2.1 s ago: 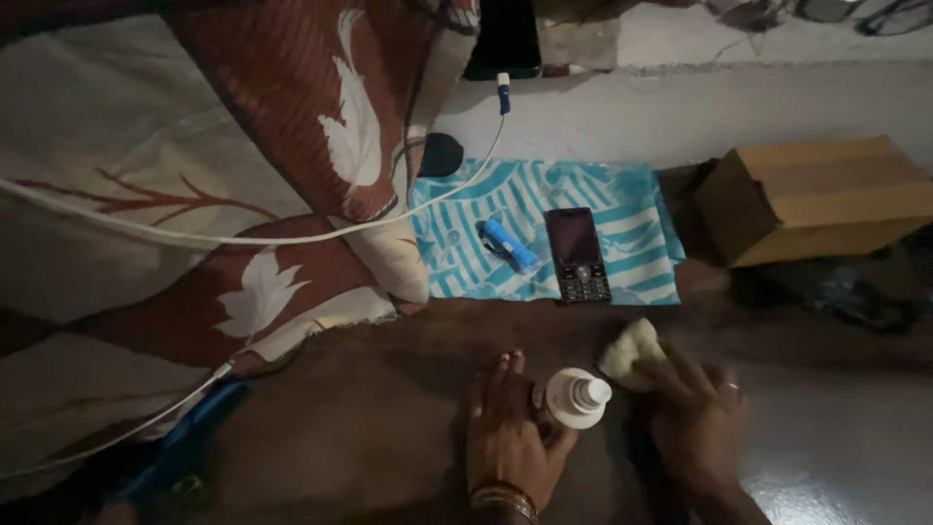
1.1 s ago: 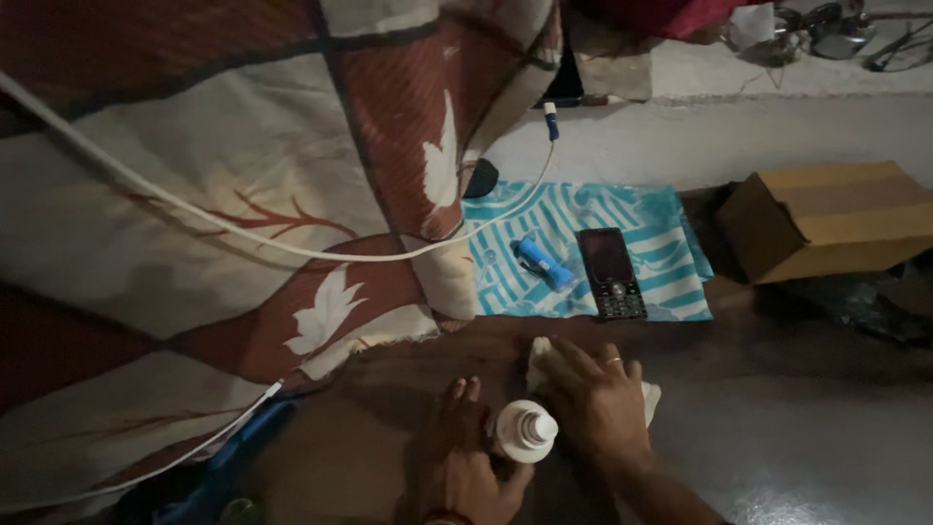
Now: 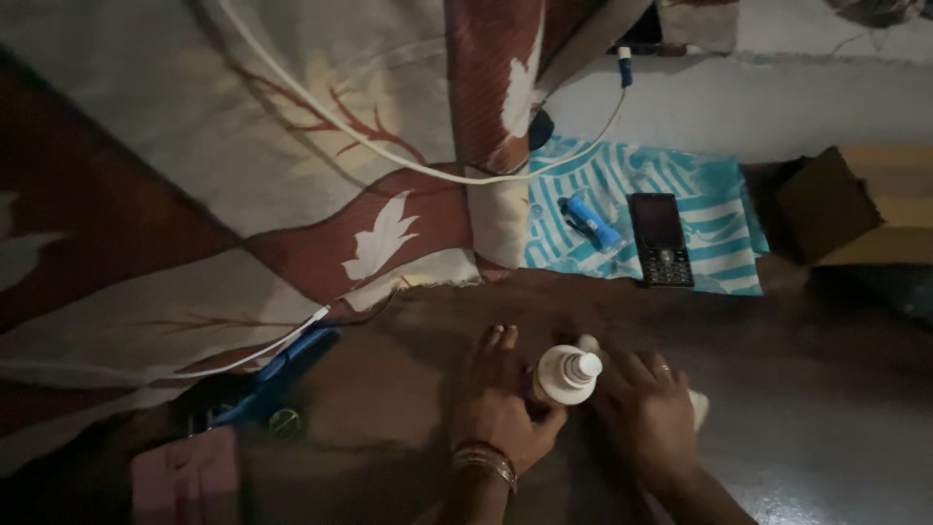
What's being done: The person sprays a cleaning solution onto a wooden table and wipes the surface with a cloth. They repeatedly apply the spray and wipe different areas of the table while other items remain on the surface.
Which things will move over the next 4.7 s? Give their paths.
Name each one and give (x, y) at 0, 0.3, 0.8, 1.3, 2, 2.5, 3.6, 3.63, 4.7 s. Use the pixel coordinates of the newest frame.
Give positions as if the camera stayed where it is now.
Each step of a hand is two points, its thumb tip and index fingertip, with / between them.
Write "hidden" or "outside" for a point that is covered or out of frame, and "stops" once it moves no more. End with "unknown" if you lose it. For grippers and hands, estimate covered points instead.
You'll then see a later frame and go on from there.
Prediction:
white spray bottle with purple and yellow label: (558, 379) (563, 374) (562, 366) (573, 359) (583, 348) (599, 338) (565, 307) (567, 309) (556, 311)
cream wiping cloth: (624, 375) (631, 335) (620, 338) (633, 331) (665, 376) (623, 320) (620, 362) (624, 359) (663, 357)
left hand: (554, 399)/(520, 350) (558, 389)/(520, 350) (560, 393)/(506, 327) (565, 397)/(510, 332) (567, 393)/(520, 321) (557, 372)/(506, 323) (557, 343)/(493, 297) stops
right hand: (599, 393)/(592, 352) (619, 344)/(619, 319) (606, 352)/(605, 323) (620, 338)/(620, 309) (615, 377)/(622, 359) (610, 347)/(616, 323) (614, 385)/(615, 352) (614, 373)/(617, 340) (656, 370)/(656, 339)

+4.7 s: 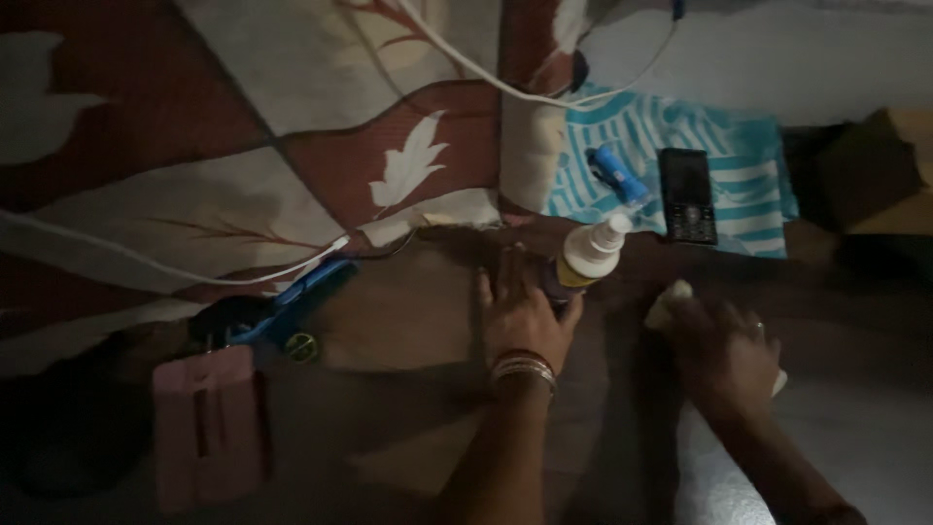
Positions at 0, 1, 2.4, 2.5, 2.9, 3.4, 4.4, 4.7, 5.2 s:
white spray bottle with purple and yellow label: (583, 261) (653, 284) (671, 272) (673, 268) (674, 264) (671, 266) (670, 268) stops
cream wiping cloth: (685, 318) (723, 312) (697, 328) (724, 308) (698, 315) (698, 315) (695, 327) (724, 307) (725, 306)
left hand: (577, 295)/(523, 247) (647, 313)/(588, 264) (648, 308)/(592, 253) (648, 299)/(592, 249) (651, 304)/(595, 252) (651, 304)/(595, 253) (649, 303)/(596, 252) (649, 303)/(598, 260) (650, 303)/(597, 261)
right hand: (676, 329)/(681, 299) (712, 319)/(712, 289) (695, 342)/(701, 307) (715, 317)/(725, 292) (697, 351)/(704, 317) (702, 339)/(694, 305) (690, 355)/(698, 324) (703, 306)/(717, 287) (704, 319)/(713, 288)

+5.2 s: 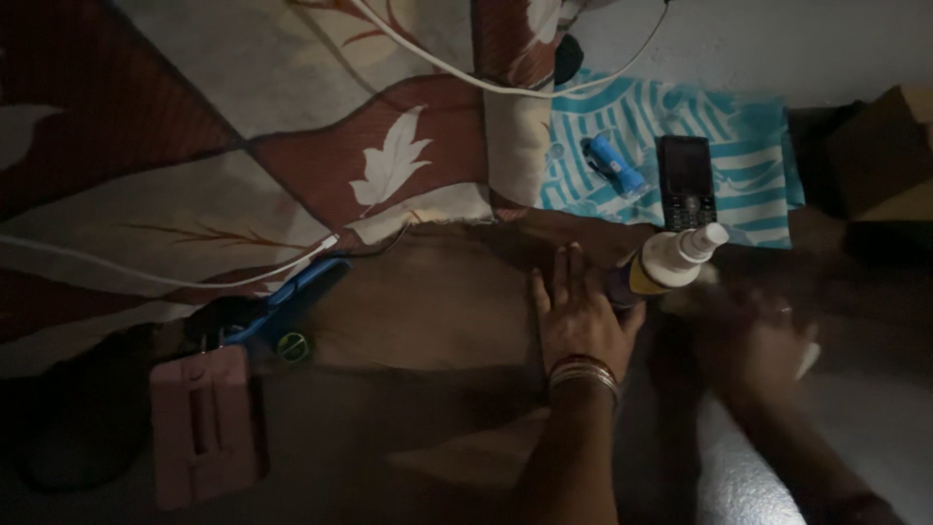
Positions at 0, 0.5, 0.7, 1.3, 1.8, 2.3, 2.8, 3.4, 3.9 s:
white spray bottle with purple and yellow label: (656, 267) (650, 272) (649, 275) (642, 276) (637, 280) (633, 282) (635, 284) (629, 283) (623, 284)
cream wiping cloth: (720, 303) (690, 327) (692, 365) (694, 340) (706, 338) (707, 337) (728, 345) (761, 365) (822, 360)
right hand: (698, 317)/(708, 285) (678, 350)/(689, 320) (683, 392)/(677, 360) (690, 357)/(680, 331) (701, 359)/(692, 332) (700, 354)/(688, 327) (721, 364)/(711, 333) (738, 396)/(759, 346) (797, 375)/(806, 339)

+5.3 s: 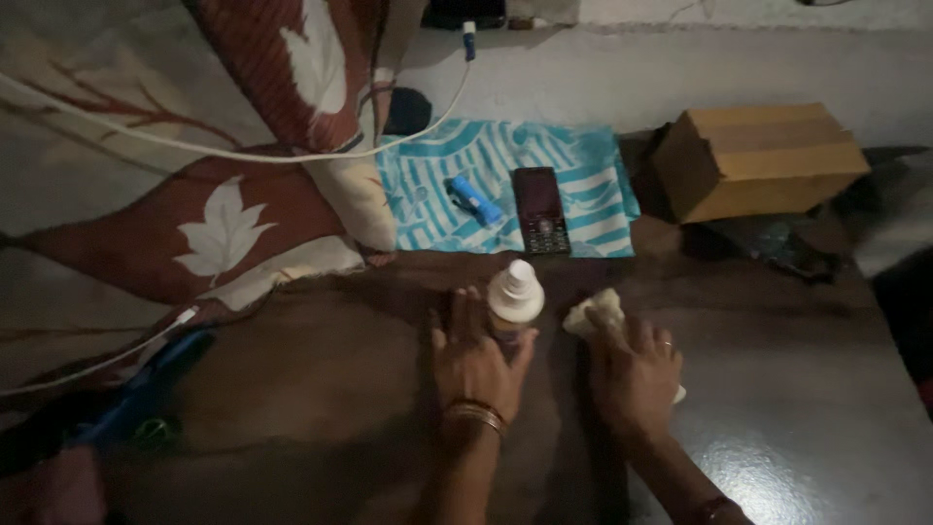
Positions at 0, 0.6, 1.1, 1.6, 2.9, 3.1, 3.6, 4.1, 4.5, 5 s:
white spray bottle with purple and yellow label: (513, 303) (614, 311) (612, 313) (611, 311) (614, 314) (615, 315) (614, 316) (556, 326) stops
cream wiping cloth: (604, 324) (646, 350) (652, 353) (665, 346) (690, 313) (658, 340) (652, 346) (621, 335) (661, 316) (676, 334)
left hand: (530, 329)/(465, 285) (606, 337)/(548, 292) (608, 335)/(549, 287) (606, 339)/(545, 288) (602, 343)/(548, 303) (603, 345)/(547, 299) (600, 345)/(543, 297) (552, 350)/(493, 295) (552, 355)/(497, 303) (550, 356)/(492, 297)
right hand: (590, 345)/(591, 311) (634, 357)/(639, 323) (644, 374)/(643, 337) (657, 369)/(660, 331) (685, 338)/(680, 304) (645, 364)/(643, 324) (635, 358)/(633, 329) (613, 370)/(612, 320) (656, 341)/(655, 308) (668, 362)/(672, 322)

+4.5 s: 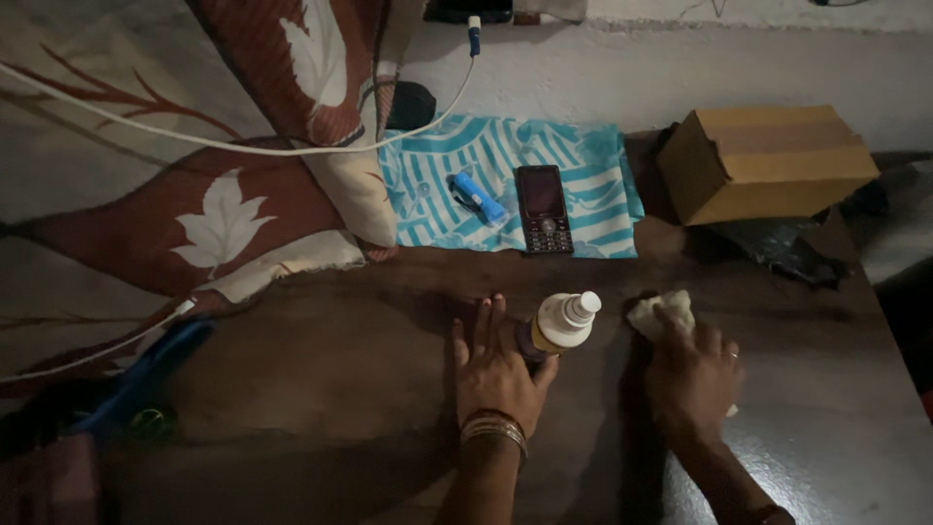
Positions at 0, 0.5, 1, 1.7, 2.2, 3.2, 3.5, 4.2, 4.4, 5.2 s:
cream wiping cloth: (666, 319) (680, 338) (643, 370) (701, 378) (751, 387) (729, 428) (749, 395) (739, 408) (798, 379) (647, 382)
left hand: (553, 355)/(500, 300) (551, 355)/(494, 293) (550, 349)/(498, 304) (549, 377)/(493, 323) (677, 441)/(654, 388) (675, 428)/(660, 378) (672, 430)/(657, 380) (669, 431)/(657, 383) (668, 437)/(658, 387) (633, 454)/(614, 406)
right hand: (660, 345)/(661, 311) (671, 366)/(677, 325) (631, 403)/(644, 369) (687, 405)/(689, 366) (735, 420)/(743, 381) (716, 456)/(727, 420) (740, 423)/(742, 386) (749, 449)/(740, 403) (792, 408)/(795, 371) (667, 412)/(646, 371)

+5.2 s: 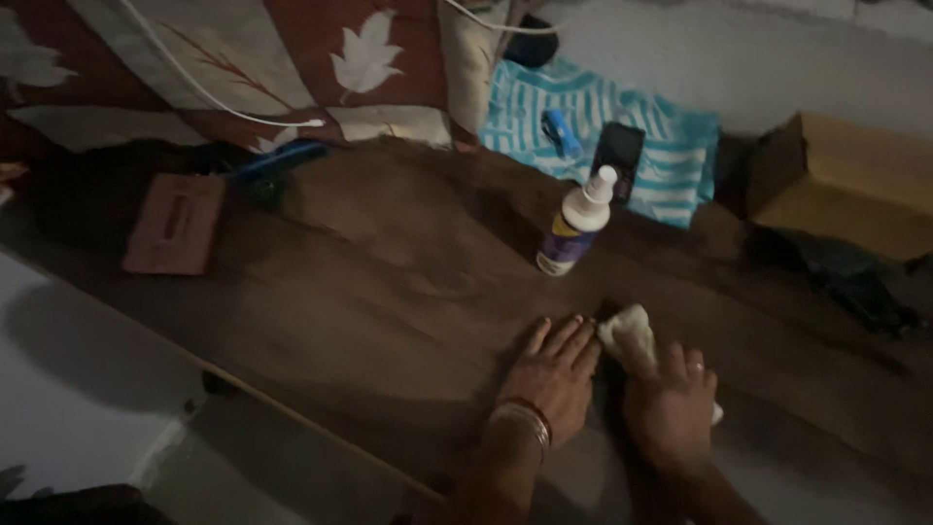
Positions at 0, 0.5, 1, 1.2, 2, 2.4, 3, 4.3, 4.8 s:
white spray bottle with purple and yellow label: (577, 223) (577, 223) (577, 223) (590, 205) (499, 300) (524, 339) (563, 352) (595, 261) (520, 213)
cream wiping cloth: (636, 343) (607, 322) (674, 313) (656, 309) (527, 270) (572, 282) (628, 287) (651, 282) (581, 335)
left hand: (590, 379)/(593, 341) (574, 376)/(565, 335) (636, 258)/(603, 162) (612, 218)/(629, 160) (501, 315)/(493, 258) (535, 310)/(527, 288) (579, 338)/(573, 300) (630, 274)/(595, 239) (548, 228)/(499, 189)
right hand: (644, 376)/(638, 332) (618, 348)/(619, 318) (653, 344)/(669, 297) (651, 340)/(652, 297) (529, 296)/(521, 269) (584, 306)/(568, 269) (618, 319)/(619, 291) (641, 314)/(650, 280) (518, 340)/(525, 310)

